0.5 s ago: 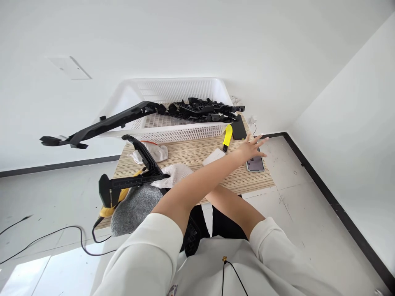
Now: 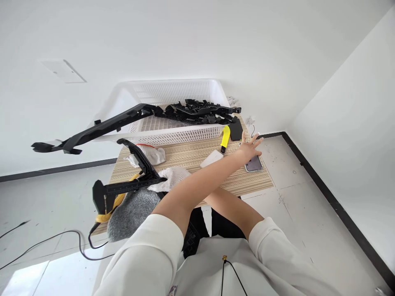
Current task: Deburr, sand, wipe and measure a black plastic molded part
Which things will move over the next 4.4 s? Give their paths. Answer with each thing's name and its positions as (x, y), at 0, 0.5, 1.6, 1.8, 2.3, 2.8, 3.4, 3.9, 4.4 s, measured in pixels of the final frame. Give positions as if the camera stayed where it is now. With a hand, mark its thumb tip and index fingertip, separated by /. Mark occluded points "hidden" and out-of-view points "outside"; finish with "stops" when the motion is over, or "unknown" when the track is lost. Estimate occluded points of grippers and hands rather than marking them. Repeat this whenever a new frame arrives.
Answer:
long black plastic molded part: hidden (161, 185) (167, 161) (166, 159) (169, 159) (166, 159) (171, 164) (164, 170) (165, 172)
black caliper: hidden (131, 177) (184, 160) (182, 173) (187, 169) (196, 153) (192, 162) (185, 180) (190, 169)
left hand: (245, 155)/(260, 155) (141, 208)/(123, 207) (180, 208)/(181, 209) (179, 207)/(179, 209) (179, 205)/(179, 207) (177, 201)/(176, 202) (175, 203)/(174, 205) (175, 205)/(171, 199) (176, 209)/(173, 202)

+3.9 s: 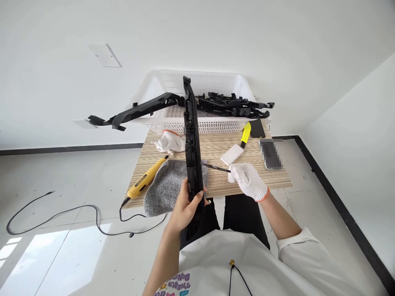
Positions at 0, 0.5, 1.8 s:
long black plastic molded part: (193, 156) (194, 158) (208, 171)
black caliper: (214, 167) (218, 157) (217, 160)
left hand: (202, 190)/(197, 184) (203, 194)/(198, 187) (210, 195)/(208, 190)
right hand: (230, 167)/(232, 182) (230, 159)/(228, 173) (231, 162)/(219, 155)

